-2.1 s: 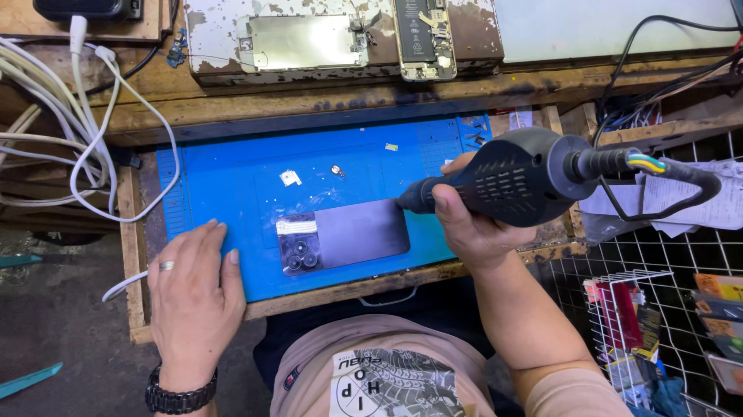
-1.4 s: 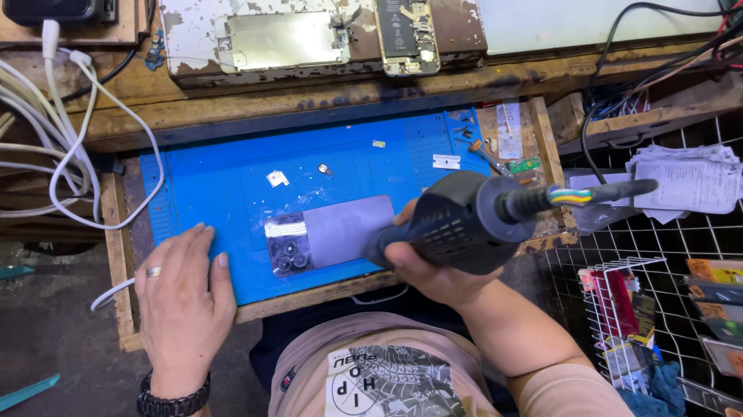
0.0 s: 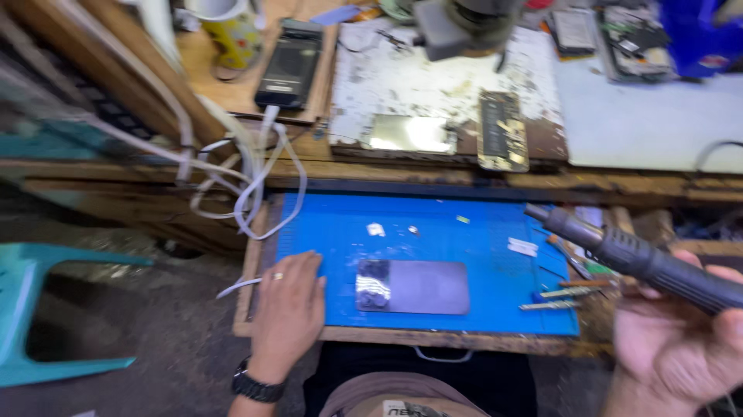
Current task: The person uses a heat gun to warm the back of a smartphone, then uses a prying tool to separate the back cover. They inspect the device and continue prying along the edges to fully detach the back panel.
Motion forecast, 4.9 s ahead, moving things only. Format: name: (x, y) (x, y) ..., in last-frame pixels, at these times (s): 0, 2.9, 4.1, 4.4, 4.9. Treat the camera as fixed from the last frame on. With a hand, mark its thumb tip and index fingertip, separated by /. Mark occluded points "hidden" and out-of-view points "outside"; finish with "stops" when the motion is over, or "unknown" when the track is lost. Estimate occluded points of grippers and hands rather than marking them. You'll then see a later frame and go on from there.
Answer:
black heat gun: (656, 266) hidden (741, 352) (706, 350) (724, 361)
left hand: (321, 282)/(316, 256) (307, 274)/(298, 248) (374, 340)/(356, 304) (381, 349)/(360, 313) (386, 365)/(367, 327)

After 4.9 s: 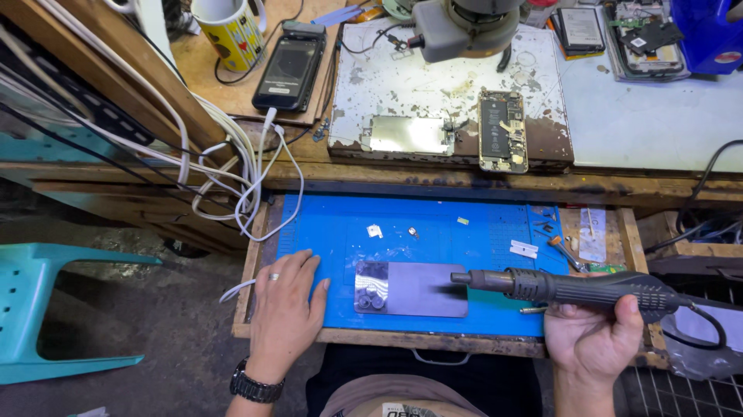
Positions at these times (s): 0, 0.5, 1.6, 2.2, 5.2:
black heat gun: (569, 291) (578, 296) (739, 368) (656, 344) hidden
left hand: (325, 284)/(314, 259) (324, 290)/(311, 264) (346, 310)/(334, 281) (354, 326)/(337, 294) (389, 322)/(366, 291)
right hand: (630, 305)/(596, 293) (642, 310)/(607, 298) (711, 382)/(715, 329) (596, 345)/(642, 314) outside

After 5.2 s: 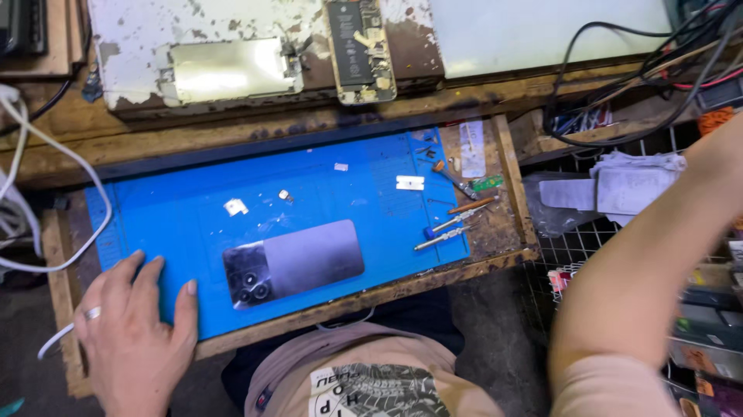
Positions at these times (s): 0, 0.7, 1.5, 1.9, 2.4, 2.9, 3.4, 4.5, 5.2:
silver razor blade: (410, 183) (409, 189) (395, 212) (392, 240) hidden hidden hidden hidden hidden
left hand: (190, 287)/(155, 264) (182, 321)/(147, 296) (173, 301)/(137, 275) (180, 305)/(141, 279) (106, 293)/(51, 257) (92, 260)/(64, 240) (182, 320)/(155, 299) (172, 332)/(154, 322) (70, 377)/(7, 376)
right hand: (674, 101)/(681, 93) (408, 213)/(411, 192) (376, 234)/(380, 224) (370, 266)/(380, 256) (449, 207)/(448, 196) (460, 191)/(465, 174) (436, 221)/(444, 191) (618, 319)/(654, 329) (613, 235)/(653, 221)

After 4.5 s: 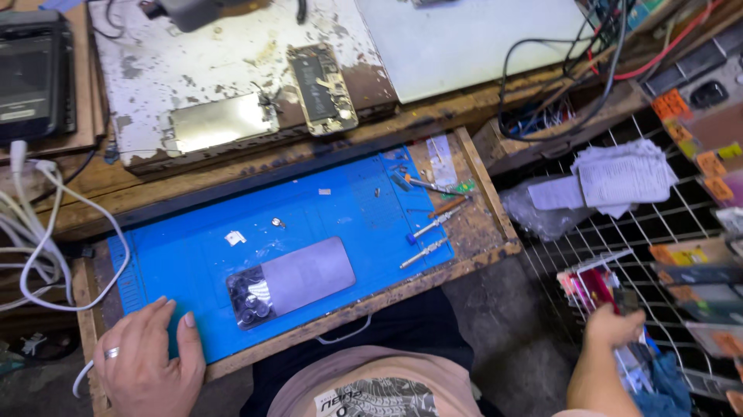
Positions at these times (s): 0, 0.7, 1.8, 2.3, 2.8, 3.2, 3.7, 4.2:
left hand: (186, 314)/(171, 306) (104, 368)/(54, 365) outside outside outside outside outside outside
right hand: (609, 287)/(645, 291) (553, 190)/(579, 170) (321, 145)/(313, 125) (413, 193)/(414, 180) (411, 179)/(413, 169) (411, 182)/(415, 173) (408, 180)/(412, 173) (408, 177)/(411, 170)

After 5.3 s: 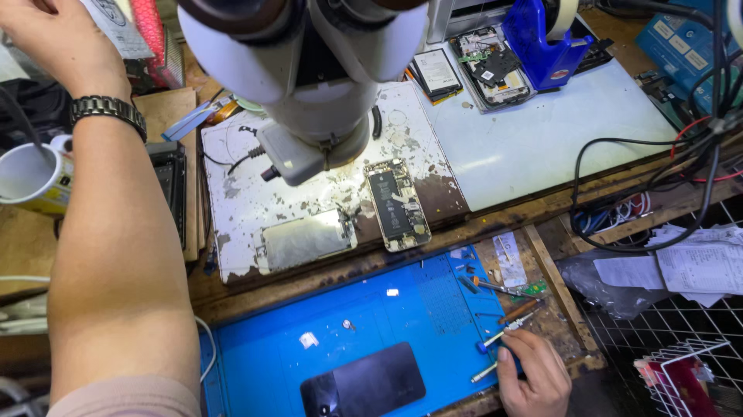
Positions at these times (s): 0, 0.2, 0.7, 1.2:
translucent plastic sheet with printed logo: (118, 25) (118, 88) outside outside
left hand: outside (47, 59)/(44, 57) outside outside
right hand: (505, 348)/(508, 337) (527, 379)/(530, 368) outside outside

